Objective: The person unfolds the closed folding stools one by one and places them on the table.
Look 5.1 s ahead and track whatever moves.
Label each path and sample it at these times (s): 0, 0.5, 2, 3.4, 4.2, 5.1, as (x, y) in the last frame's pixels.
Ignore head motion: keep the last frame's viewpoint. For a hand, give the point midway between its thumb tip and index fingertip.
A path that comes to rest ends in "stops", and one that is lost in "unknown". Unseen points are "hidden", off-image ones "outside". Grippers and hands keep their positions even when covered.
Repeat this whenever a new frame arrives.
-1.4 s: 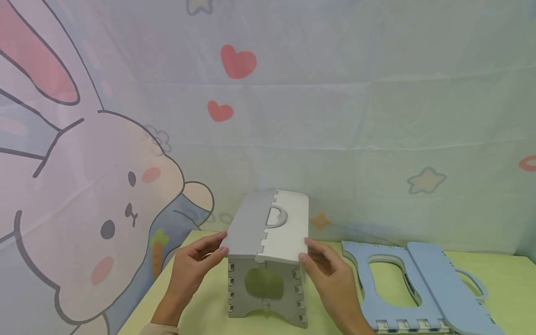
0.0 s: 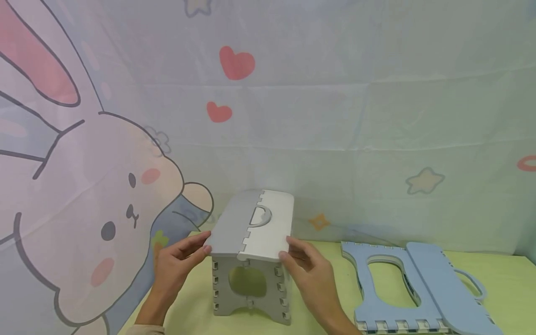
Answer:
gray and white folding stool: (251, 250) (245, 250) (230, 246) (224, 246) (221, 243) (217, 242)
left hand: (211, 237) (205, 236) (190, 232) (184, 233) (181, 232) (176, 230)
right hand: (279, 241) (272, 239) (254, 236) (248, 237) (244, 235) (239, 235)

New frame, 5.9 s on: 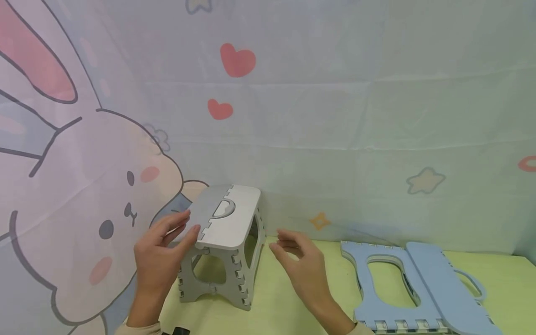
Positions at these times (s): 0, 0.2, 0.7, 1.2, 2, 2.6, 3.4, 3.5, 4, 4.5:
left hand: (197, 218) (219, 218) (269, 224) (309, 237) (351, 251) (362, 266) (364, 285) (365, 286) (366, 291) (366, 293)
right hand: (271, 234) (284, 235) (321, 232) (353, 230) (390, 230) (406, 228) (432, 231) (435, 233) (445, 238) (454, 243)

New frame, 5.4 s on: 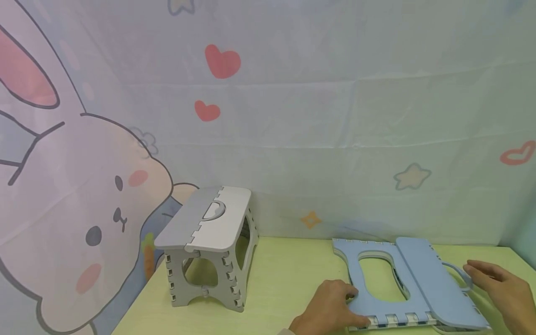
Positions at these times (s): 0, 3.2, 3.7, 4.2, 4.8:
blue and white folding stool: (410, 283) (406, 266) (402, 261) (400, 255) (396, 250)
right hand: (455, 257) (449, 237) (443, 221) (435, 207) (426, 198)

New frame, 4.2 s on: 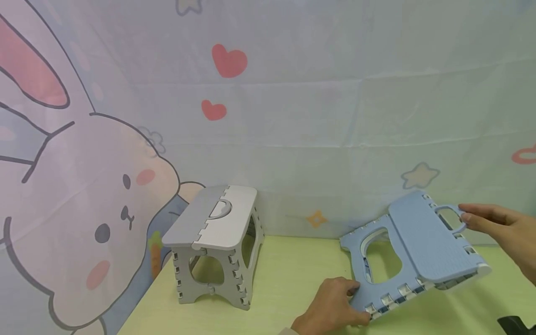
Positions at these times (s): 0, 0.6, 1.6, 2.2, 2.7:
blue and white folding stool: (408, 255) (404, 250) (398, 244) (395, 241) (390, 240)
left hand: (353, 301) (357, 299) (365, 293) stops
right hand: (444, 207) (435, 198) (420, 186) (408, 183) (394, 180)

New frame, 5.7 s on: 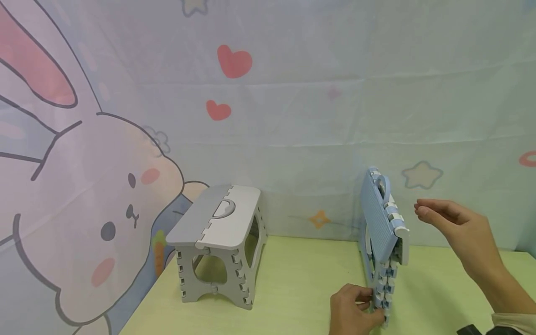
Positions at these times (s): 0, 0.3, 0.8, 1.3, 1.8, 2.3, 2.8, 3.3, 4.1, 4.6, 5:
right hand: (406, 204) (408, 222) (404, 250) (391, 273) (381, 286) (379, 289) (375, 288) (375, 289) (378, 290) (382, 290) (385, 291)

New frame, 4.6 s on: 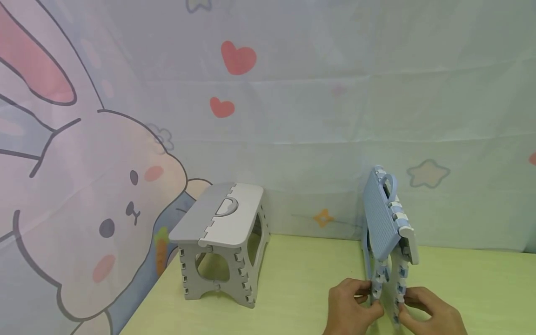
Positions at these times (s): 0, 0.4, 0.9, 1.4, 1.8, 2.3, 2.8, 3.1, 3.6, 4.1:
left hand: (369, 286) (368, 286) (366, 285) (364, 284) (361, 284) (360, 284) stops
right hand: (386, 290) (390, 291) (393, 291) (395, 292) (397, 292) (400, 293) (402, 293) (403, 293) (406, 293) (409, 294)

